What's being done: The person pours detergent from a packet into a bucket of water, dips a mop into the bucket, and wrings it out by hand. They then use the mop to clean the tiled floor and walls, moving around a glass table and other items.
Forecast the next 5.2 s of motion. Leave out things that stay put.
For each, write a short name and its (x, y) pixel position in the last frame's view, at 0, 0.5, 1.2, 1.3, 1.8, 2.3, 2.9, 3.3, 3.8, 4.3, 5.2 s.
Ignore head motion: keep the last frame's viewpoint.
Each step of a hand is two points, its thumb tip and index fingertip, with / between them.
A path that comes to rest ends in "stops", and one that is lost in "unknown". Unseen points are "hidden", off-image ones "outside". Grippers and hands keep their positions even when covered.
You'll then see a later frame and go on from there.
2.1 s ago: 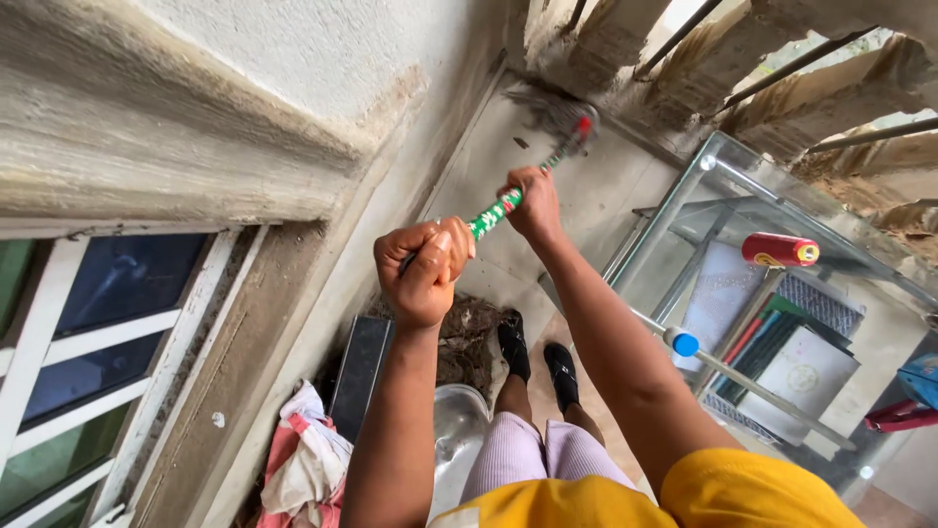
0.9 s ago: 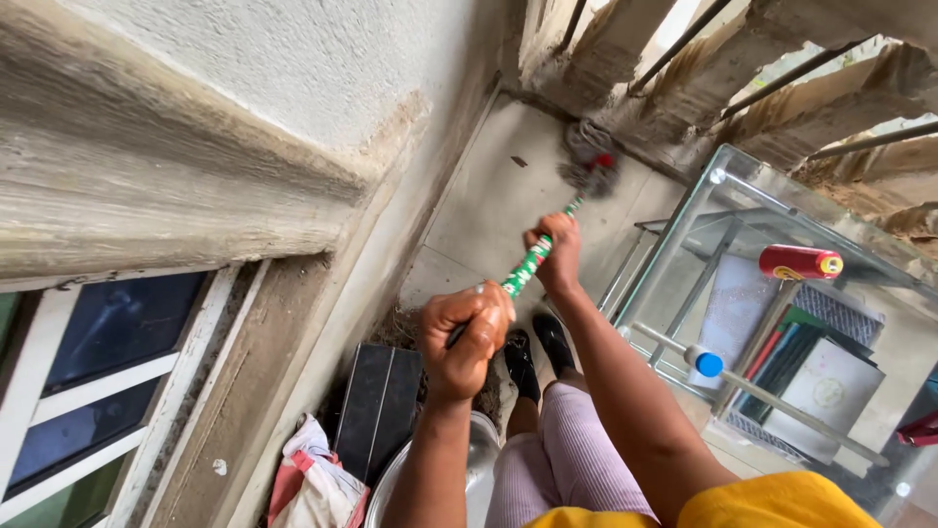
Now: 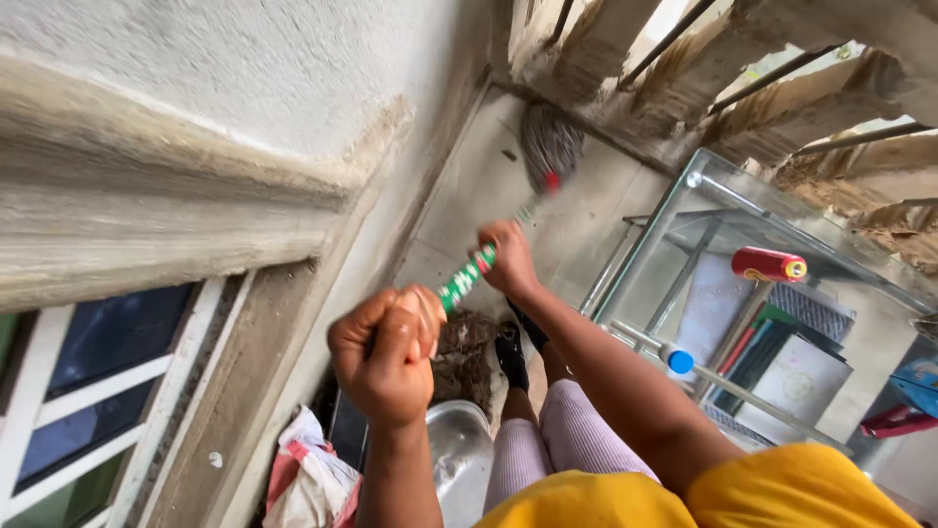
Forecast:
string mop with green patterned handle: (492, 251) (508, 231) (556, 252) (569, 227) (612, 236) (583, 287) (618, 201) (601, 272) (588, 246) (547, 245) (537, 298)
left hand: (410, 306)/(403, 352) (458, 316)/(460, 349) (535, 331)/(520, 364) (556, 316)/(554, 332) (659, 347)/(626, 369) (480, 448)/(467, 489) (664, 288)/(633, 323) (606, 302)/(595, 365) (585, 309)/(577, 356) (556, 331)/(560, 352) (484, 346)/(490, 402)
right hand: (475, 250)/(491, 249) (492, 228)/(506, 226) (532, 249)/(547, 249) (541, 233)/(554, 232) (568, 235)/(589, 238) (526, 286)/(544, 281) (577, 190)/(586, 203) (560, 258)/(572, 263) (546, 241)/(560, 241) (509, 241)/(523, 239) (503, 285)/(517, 287)

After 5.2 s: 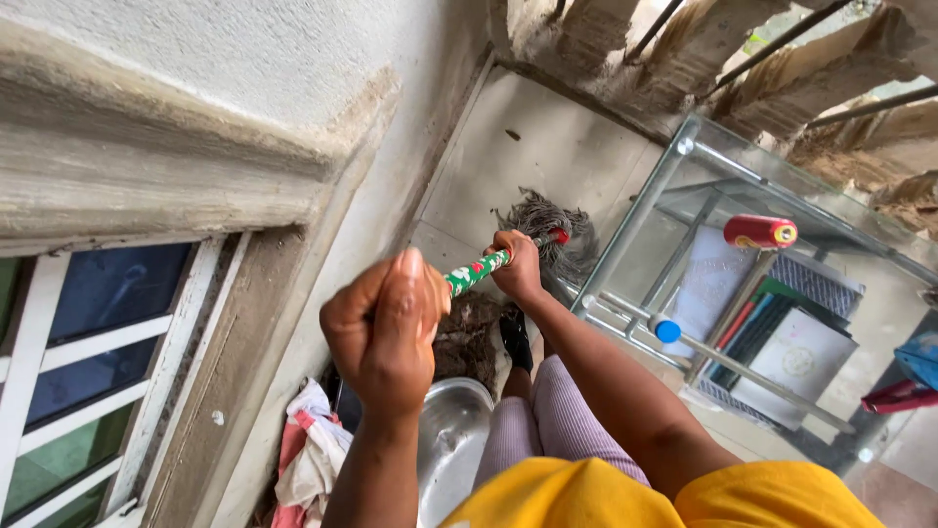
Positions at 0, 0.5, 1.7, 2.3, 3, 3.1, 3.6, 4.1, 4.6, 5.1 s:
string mop with green patterned handle: (504, 257) (487, 177) (552, 195) (449, 253) (510, 290) (512, 285) (514, 287) (503, 281) (510, 252) (468, 207)
left hand: (403, 273)/(416, 330) (455, 229)/(459, 258) (434, 177)/(441, 226) (385, 313)/(387, 365) (478, 470)/(480, 513) (508, 483)/(502, 521) outside outside (636, 499)/outside (443, 331)/(447, 372)
right hand: (488, 254)/(502, 256) (473, 173)/(480, 172) (538, 187)/(542, 188) (423, 257)/(438, 261) (502, 334)/(515, 331) (510, 333)/(521, 330) (531, 365)/(540, 340) (605, 422)/(601, 391) (631, 422)/(626, 393) (473, 325)/(482, 300)

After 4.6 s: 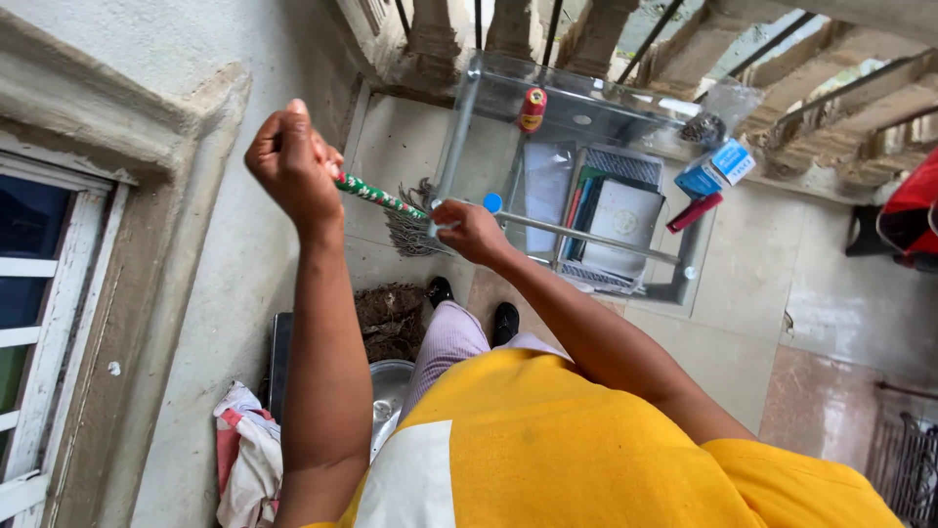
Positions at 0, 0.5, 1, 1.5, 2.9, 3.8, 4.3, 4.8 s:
string mop with green patterned handle: (384, 199) (347, 180) (295, 184) (302, 180) (313, 189) stops
left hand: (292, 105)/(311, 153) (173, 55)/(195, 100) (149, 118)/(114, 102) (159, 104)/(132, 101) (511, 224)/(505, 211) (711, 327)/(710, 315) (743, 276)/(752, 267) (749, 240)/(751, 224)
right hand: (441, 233)/(433, 214) (290, 172)/(295, 155) (214, 158)/(202, 126) (209, 139)/(199, 106) (508, 228)/(509, 217) (708, 332)/(709, 325) (757, 282)/(754, 275) (774, 233)/(768, 225)

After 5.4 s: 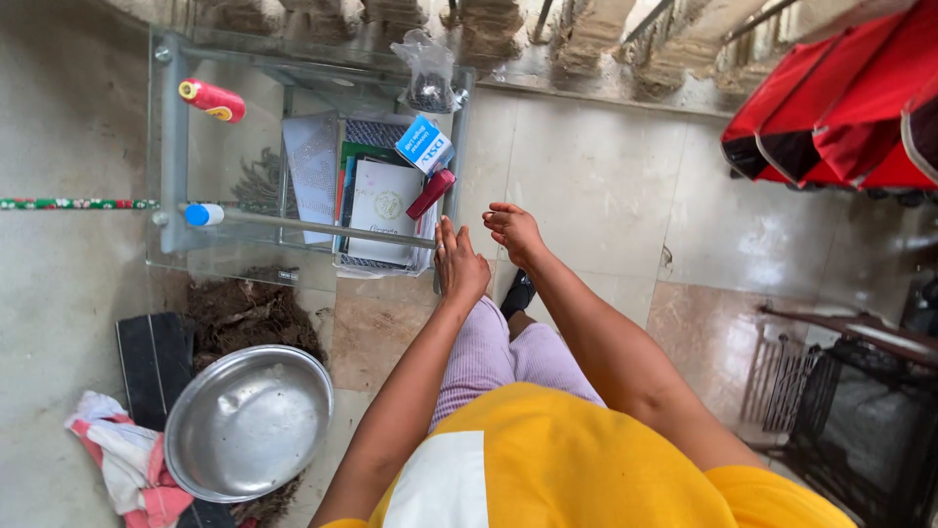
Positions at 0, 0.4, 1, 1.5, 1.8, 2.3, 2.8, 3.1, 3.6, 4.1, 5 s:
glass table with metal frame: (308, 158) (308, 158) (308, 158) (324, 170) (335, 170) (376, 174) (417, 182) (447, 191) (481, 195) (519, 224) (593, 237)
left hand: (480, 258)/(462, 228) (471, 253)/(452, 225) (467, 246)/(445, 214) (461, 242)/(443, 212) (470, 244)/(450, 214) (506, 262)/(483, 232) (558, 298)/(539, 270) (582, 322)/(567, 291) (618, 346)/(604, 316) (684, 356)/(668, 328) (773, 376)/(759, 354)
right hand: (490, 215)/(490, 205) (466, 198)/(470, 184) (460, 175)/(455, 156) (454, 176)/(451, 162) (461, 180)/(458, 170) (494, 190)/(495, 185) (550, 224)/(539, 214) (578, 242)/(566, 233) (609, 259)/(597, 247) (662, 269)/(648, 259) (741, 281)/(732, 279)

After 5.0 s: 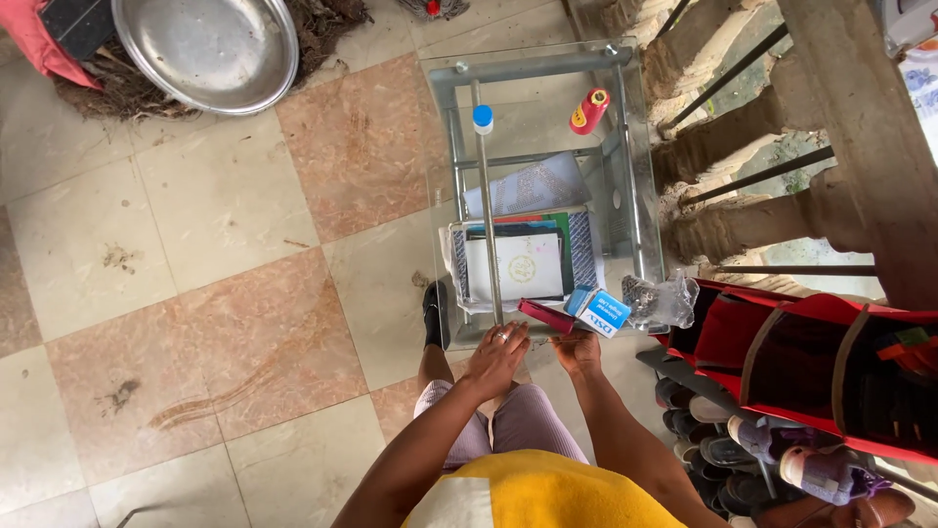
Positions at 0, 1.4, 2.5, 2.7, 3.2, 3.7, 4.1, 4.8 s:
left hand: (512, 358)/(525, 338) (256, 337)/(268, 321) (274, 68)/(284, 58) (286, 39)/(296, 29) outside outside outside outside
right hand: (572, 321)/(570, 313) (272, 329)/(265, 312) (286, 58)/(280, 47) (296, 26)/(290, 18) outside outside outside outside

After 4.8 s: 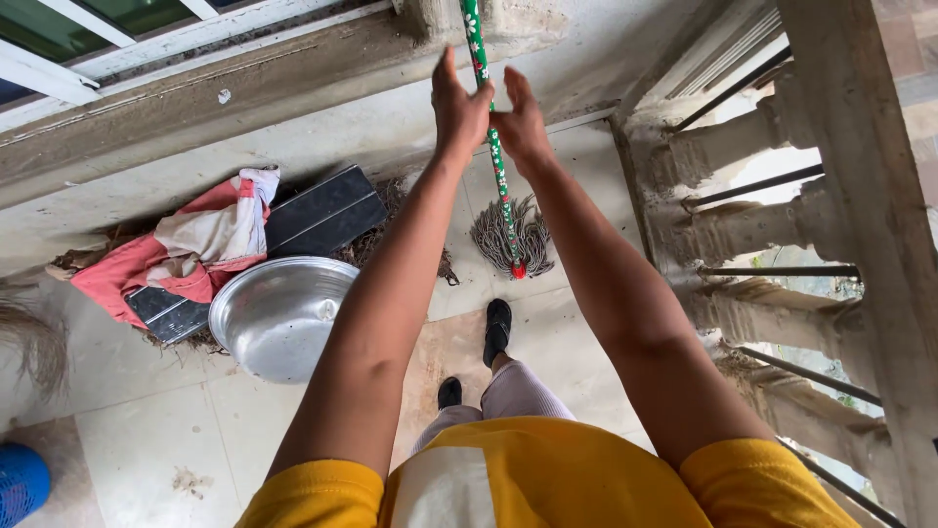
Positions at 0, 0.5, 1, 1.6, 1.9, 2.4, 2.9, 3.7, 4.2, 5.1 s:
string mop with green patterned handle: (491, 129) (492, 145) (545, 179) (599, 187) (574, 297) (649, 268) (615, 389) (647, 376) (630, 380) outside
left hand: (489, 82)/(450, 46) (490, 2)/(472, 20) (545, 118)/(534, 146) (626, 125)/(603, 148) (617, 232)/(598, 245) (671, 266)/(635, 271) (650, 365)/(627, 361) (678, 391)/(647, 375) (641, 392)/(615, 390) outside
right hand: (484, 117)/(508, 66) (472, 139)/(471, 124) (510, 192)/(521, 190) (571, 190)/(580, 196) (548, 294)/(551, 295) (612, 254)/(617, 262) (595, 364)/(595, 382) (624, 345)/(623, 359) (608, 346)/(609, 361) (496, 462)/(498, 467)

